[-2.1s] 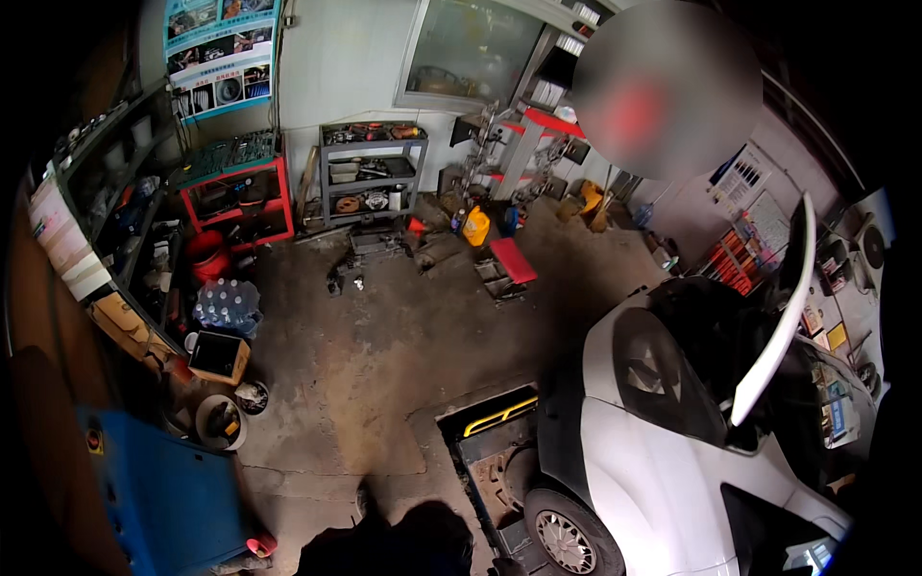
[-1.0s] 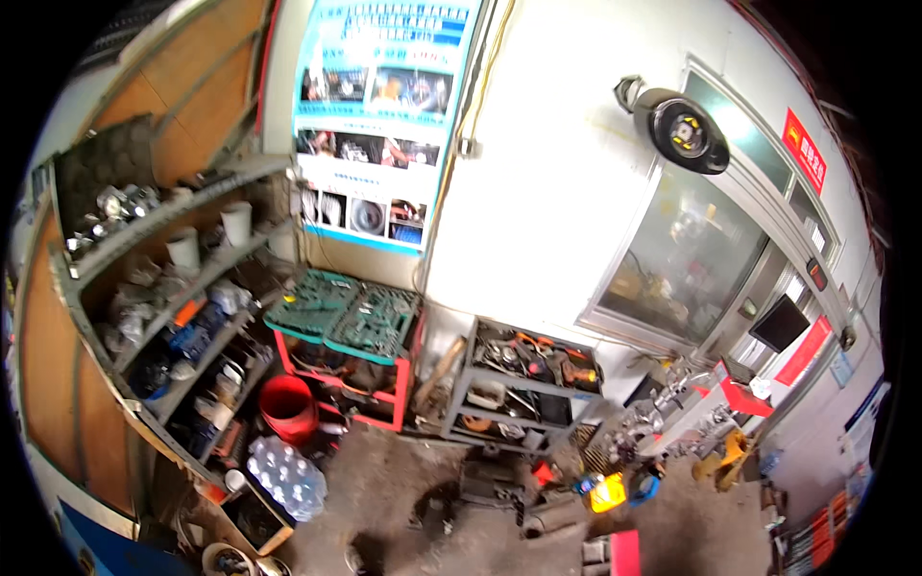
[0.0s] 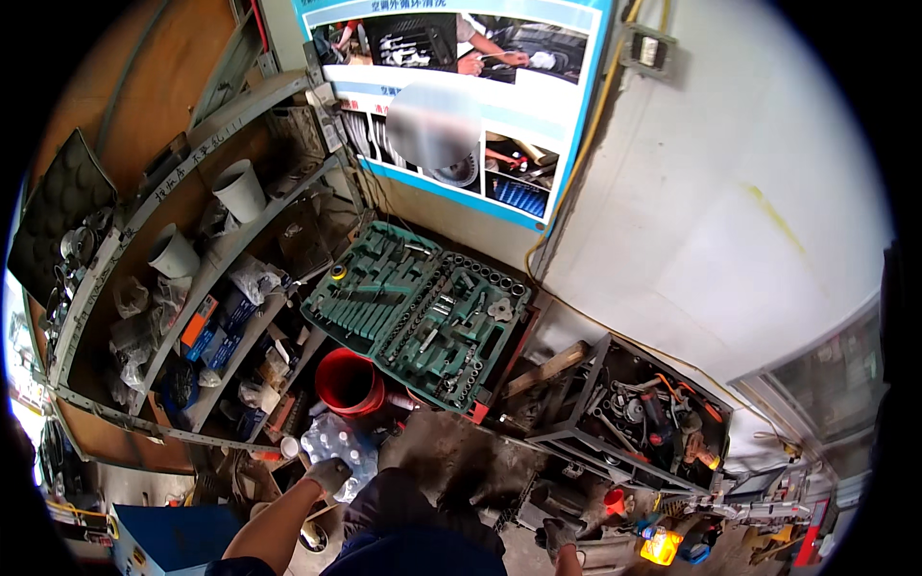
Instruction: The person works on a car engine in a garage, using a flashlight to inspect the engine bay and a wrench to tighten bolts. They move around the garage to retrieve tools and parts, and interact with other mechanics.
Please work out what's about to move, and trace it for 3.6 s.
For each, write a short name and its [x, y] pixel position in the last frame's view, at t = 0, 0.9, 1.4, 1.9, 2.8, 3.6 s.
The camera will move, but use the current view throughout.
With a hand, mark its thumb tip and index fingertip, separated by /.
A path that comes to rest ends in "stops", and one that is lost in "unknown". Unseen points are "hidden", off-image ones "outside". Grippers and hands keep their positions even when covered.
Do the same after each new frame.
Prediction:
left hand: [352, 476]/[346, 473] [408, 351]/[406, 345] [395, 345]/[395, 352] [406, 344]/[405, 347] [410, 338]/[407, 334] [429, 304]/[427, 301]
right hand: [547, 520]/[543, 520] [500, 564]/[498, 567] [513, 567]/[507, 568] [529, 541]/[526, 543] [497, 558]/[494, 559] [504, 557]/[502, 556]

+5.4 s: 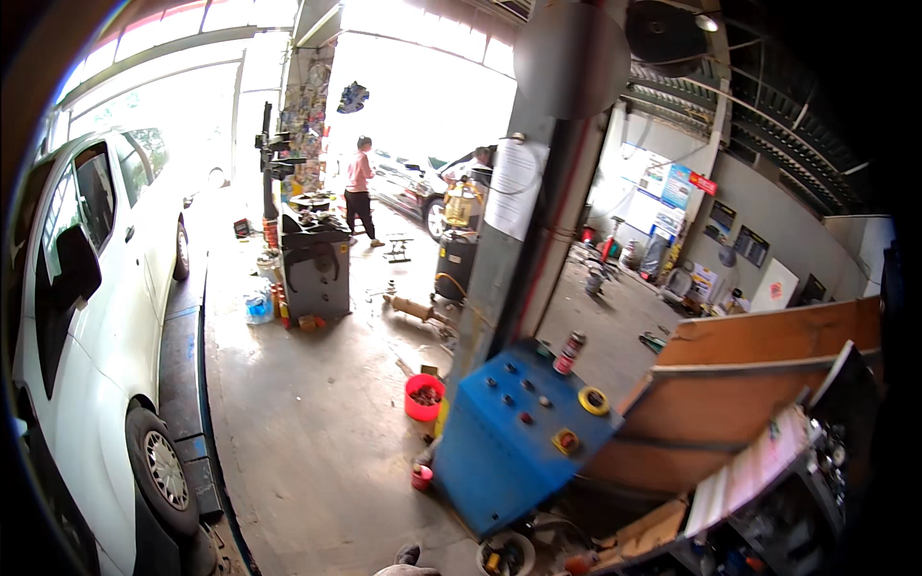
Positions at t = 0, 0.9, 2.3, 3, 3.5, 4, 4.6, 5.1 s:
left hand: outside [276, 422]/[271, 422] [457, 255]/[455, 258] [503, 255]/[500, 259] [512, 247]/[510, 250] [518, 239]/[515, 242] [511, 218]/[506, 219] [499, 195]/[496, 195]
right hand: outside [436, 417]/[435, 427] [508, 302]/[505, 308] [586, 292]/[582, 293] [565, 268]/[563, 271] [565, 259]/[564, 263] [548, 221]/[548, 224] [528, 204]/[528, 205]

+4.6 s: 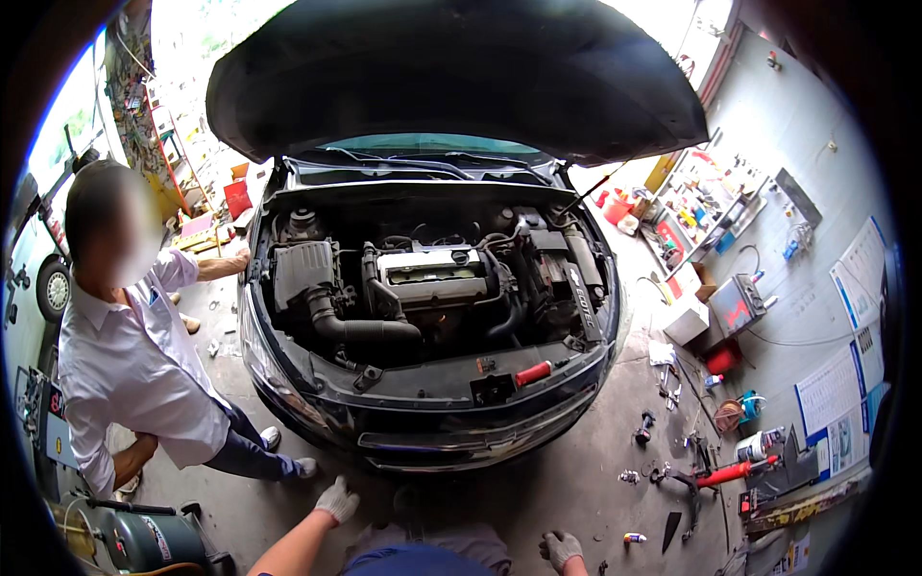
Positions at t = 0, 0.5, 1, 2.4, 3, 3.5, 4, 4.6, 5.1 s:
left hand: [353, 494]/[342, 482] [401, 323]/[392, 316] [384, 284]/[385, 280] [398, 278]/[401, 272] [395, 283]/[394, 278] [380, 283]/[377, 278] [373, 270]/[370, 255] [527, 429]/[523, 417] [528, 430]/[527, 425]
right hand: [551, 531]/[548, 533] [569, 364]/[570, 364] [569, 360]/[570, 359] [572, 366]/[573, 362] [570, 365]/[570, 362] [562, 364]/[566, 361] [556, 357]/[559, 358] [567, 473]/[564, 470] outside

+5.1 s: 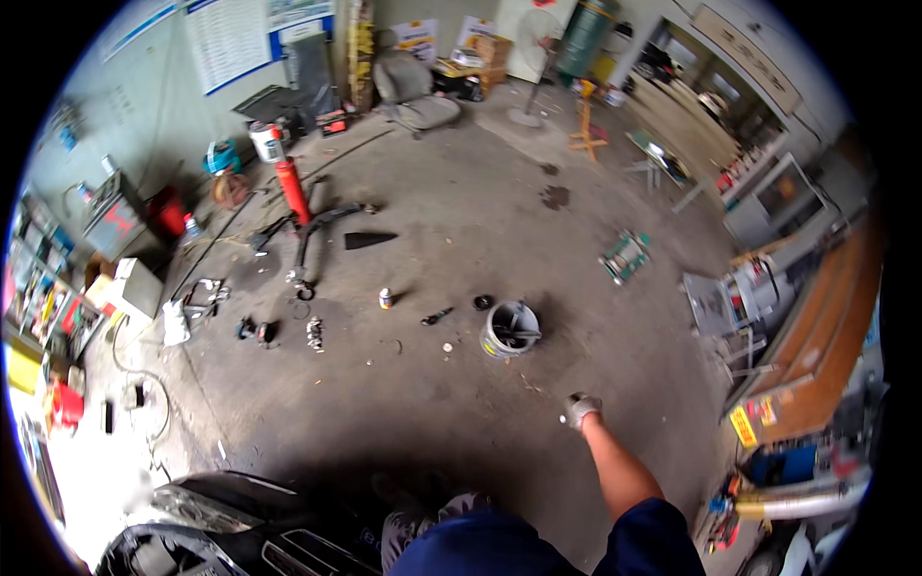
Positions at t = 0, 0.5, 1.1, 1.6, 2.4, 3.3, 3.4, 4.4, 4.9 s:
small metal socket bit: hidden [297, 474] [449, 337] [494, 362] hidden hidden hidden hidden hidden
long flat steel wrench: [523, 334] [523, 334] [523, 334] [523, 334] [518, 330] [521, 344] [522, 353] hidden hidden
left hand: [353, 572]/[347, 566] [282, 450]/[283, 452] [453, 341]/[453, 339] [501, 363]/[496, 362] [483, 371]/[476, 372] [475, 379]/[467, 382] [475, 378]/[468, 381] [274, 398]/[272, 404] [219, 335]/[222, 343]
right hand: [571, 401]/[570, 404] [531, 518]/[527, 521] [524, 382]/[522, 392] [513, 359]/[513, 367] [514, 337]/[512, 345] [518, 354]/[522, 358] [518, 365]/[523, 369] [423, 337]/[436, 338] [291, 300]/[302, 297]

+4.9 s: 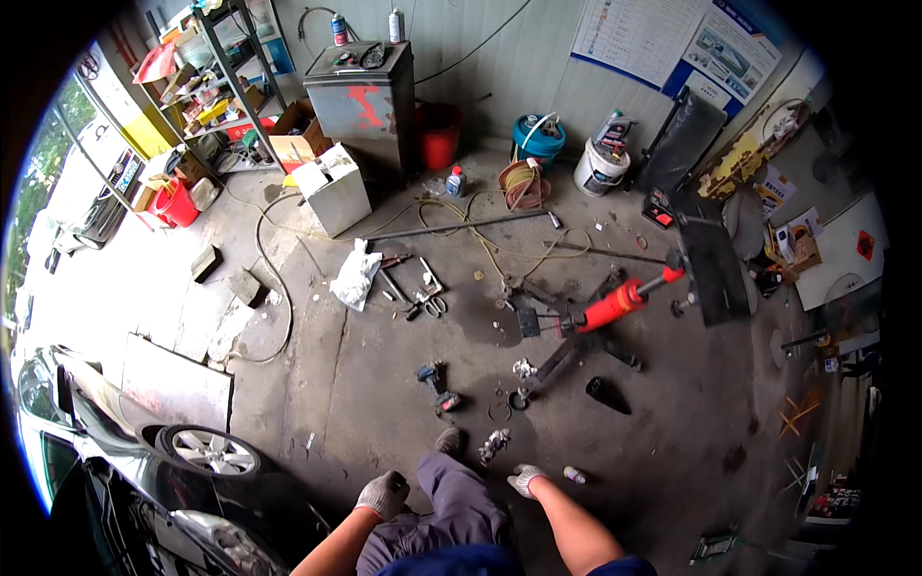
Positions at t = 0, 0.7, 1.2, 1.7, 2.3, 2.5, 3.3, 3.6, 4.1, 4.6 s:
chrome ratchet wrench: [429, 274] [429, 274] [438, 289] [430, 378] [419, 533] outside outside outside hidden hidden
left hand: [407, 486]/[401, 482] [445, 367]/[444, 364] [436, 339]/[432, 340] [445, 422]/[442, 426] [555, 419]/[549, 414] [610, 460]/[588, 465] outside outside unknown
right hand: [506, 477]/[515, 469] [445, 299]/[447, 294] [432, 311]/[439, 309] [414, 441]/[422, 447] [419, 502]/[416, 497] outside/[405, 573] outside outside outside unknown

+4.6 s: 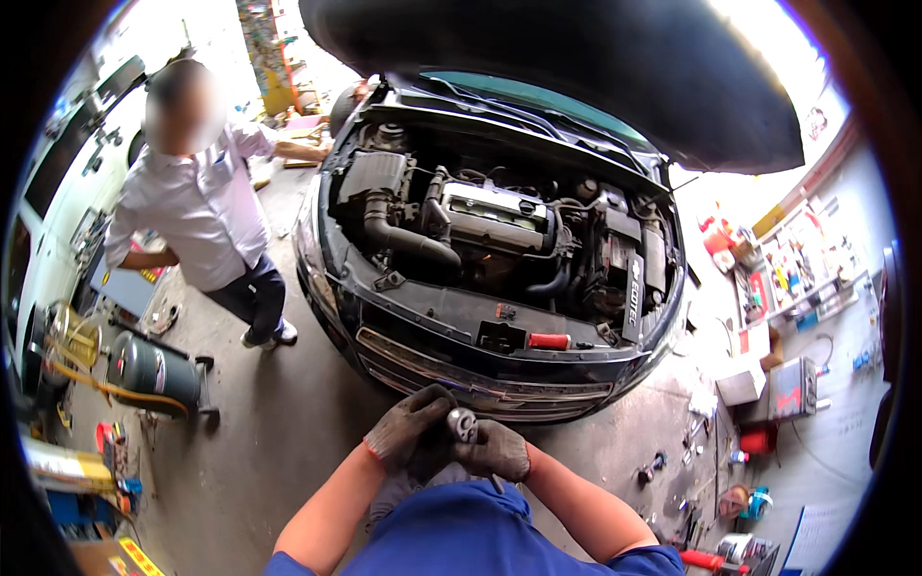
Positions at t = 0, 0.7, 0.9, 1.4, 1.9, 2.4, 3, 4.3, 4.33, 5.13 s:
chrome ratchet wrench: [473, 444] [461, 293] [460, 265] [471, 229] [449, 231] [451, 225] [466, 233] [463, 203] [464, 202] [474, 216]
left hand: [445, 401]/[452, 404] [441, 285]/[445, 289] [447, 261]/[452, 258] [464, 199]/[463, 203] [457, 211]/[460, 213] [460, 208]/[467, 212] [458, 201]/[465, 218] [456, 196]/[456, 202] [454, 194]/[454, 199] [392, 170]/[383, 156]
right hand: [451, 439]/[447, 447] [457, 286]/[439, 313] [477, 251]/[450, 269] [475, 204]/[462, 216] [466, 203]/[456, 220] [462, 216]/[450, 225] [458, 213]/[453, 226] [459, 208]/[471, 208] [458, 207]/[471, 207] [476, 220]/[481, 220]

